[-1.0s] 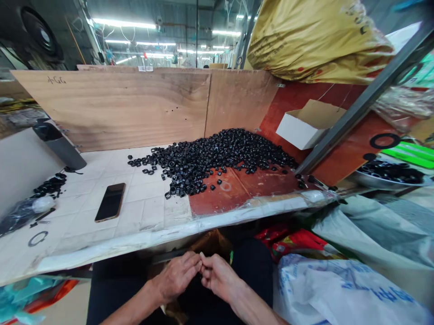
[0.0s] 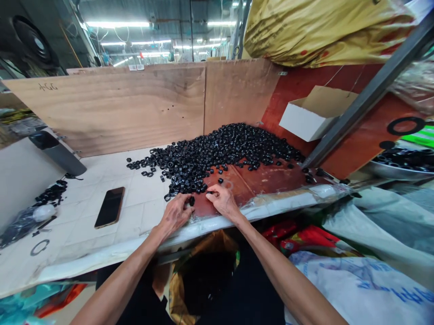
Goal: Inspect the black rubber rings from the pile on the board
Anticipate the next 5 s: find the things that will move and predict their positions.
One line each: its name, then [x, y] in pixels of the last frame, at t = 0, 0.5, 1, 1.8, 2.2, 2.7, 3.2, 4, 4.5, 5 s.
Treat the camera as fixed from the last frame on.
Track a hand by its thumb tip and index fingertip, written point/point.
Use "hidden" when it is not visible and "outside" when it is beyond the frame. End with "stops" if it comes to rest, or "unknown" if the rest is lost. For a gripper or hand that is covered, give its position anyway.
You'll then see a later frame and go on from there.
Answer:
black rubber ring: [191, 200] [197, 201] [198, 205] [198, 202] [198, 203] [197, 203] [197, 222] hidden hidden hidden
left hand: [191, 206]/[193, 196] [198, 207]/[196, 202] [197, 208]/[198, 205] [200, 208]/[198, 205] [199, 207]/[197, 205] [199, 207]/[198, 205] [199, 228]/[197, 226] [182, 199]/[184, 193] [181, 202]/[180, 199] [187, 202]/[186, 194]
right hand: [208, 196]/[206, 192] [200, 204]/[198, 199] [200, 201]/[199, 207] [200, 203]/[200, 197] [201, 201]/[204, 210] [201, 204]/[200, 205] [200, 227]/[201, 226] [198, 194]/[196, 192] [196, 198]/[193, 197] [196, 197]/[193, 194]

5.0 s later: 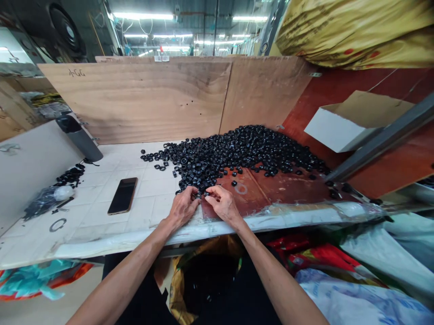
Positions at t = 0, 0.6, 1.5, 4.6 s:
right hand: [209, 197]/[206, 192] [206, 196]/[204, 193] [205, 198]/[202, 199] [200, 200]/[199, 196]

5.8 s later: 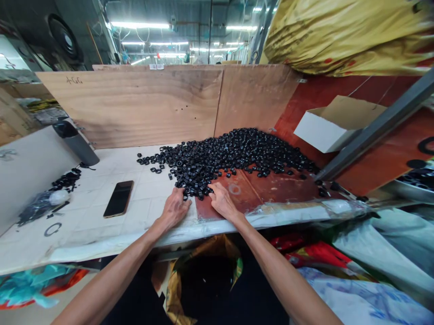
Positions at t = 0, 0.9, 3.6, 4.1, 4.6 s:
black rubber ring: hidden [196, 196] [195, 203] [195, 203] [198, 206]
left hand: [186, 201]/[185, 191] [192, 202]/[192, 194] [198, 209]/[195, 203] stops
right hand: [213, 194]/[207, 186] [201, 199]/[200, 196] unknown

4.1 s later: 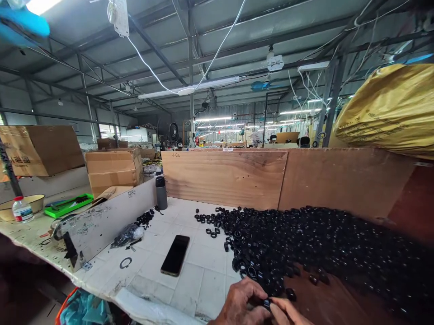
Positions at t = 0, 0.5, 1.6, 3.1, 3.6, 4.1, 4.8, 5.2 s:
black rubber ring: [267, 303] [274, 311] [277, 321] hidden hidden hidden hidden hidden
left hand: [269, 317]/[266, 303] [273, 316]/[270, 305] outside/[282, 322] [266, 295]/[263, 278] [263, 289]/[268, 287] [270, 289]/[265, 277] [275, 296]/[270, 282] [276, 301]/[273, 290]

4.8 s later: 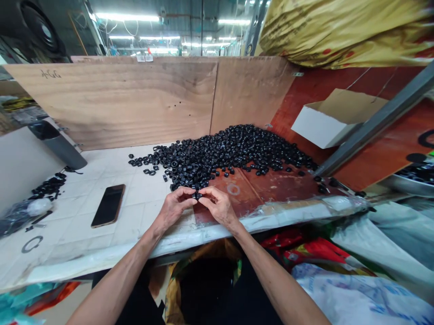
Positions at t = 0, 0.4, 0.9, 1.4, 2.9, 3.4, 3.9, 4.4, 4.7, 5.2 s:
black rubber ring: [197, 195] [195, 197] [193, 200] [194, 202] [201, 256] hidden hidden hidden hidden hidden
left hand: [196, 201]/[194, 193] [197, 203]/[196, 198] [196, 206]/[193, 200] [194, 204]/[191, 198] [201, 264]/[201, 256] [191, 223]/[189, 218] [190, 208]/[192, 201] [195, 207]/[193, 199] [196, 206]/[195, 199] [197, 207]/[199, 201]
right hand: [201, 199]/[199, 195] [200, 198]/[199, 200] [199, 199]/[198, 207] [198, 202]/[199, 208] [204, 259]/[205, 260] [212, 223]/[210, 219] [200, 206]/[196, 202] [199, 203]/[195, 199] [199, 204]/[199, 201] [201, 201]/[201, 196]

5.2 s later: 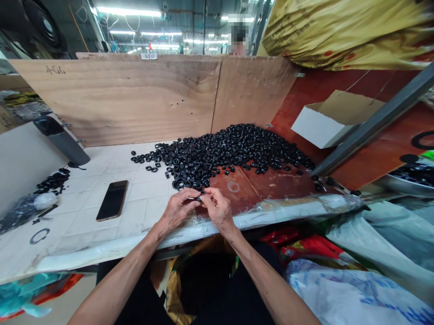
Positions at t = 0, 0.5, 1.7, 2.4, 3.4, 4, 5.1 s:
black rubber ring: [199, 199] [198, 196] [197, 226] hidden hidden hidden hidden
black rubber ring: hidden hidden hidden [194, 197] [199, 190] [198, 189] [199, 207]
left hand: [199, 202]/[201, 197] [198, 201]/[200, 196] [196, 232]/[199, 226] [194, 200]/[198, 194] [198, 195]/[201, 189] [198, 193]/[199, 187] [201, 213]/[203, 205]
right hand: [203, 197]/[203, 192] [204, 197]/[202, 203] [200, 220]/[201, 225] [205, 189]/[205, 189] [200, 193]/[200, 190] [202, 191]/[199, 187] [203, 206]/[202, 210]

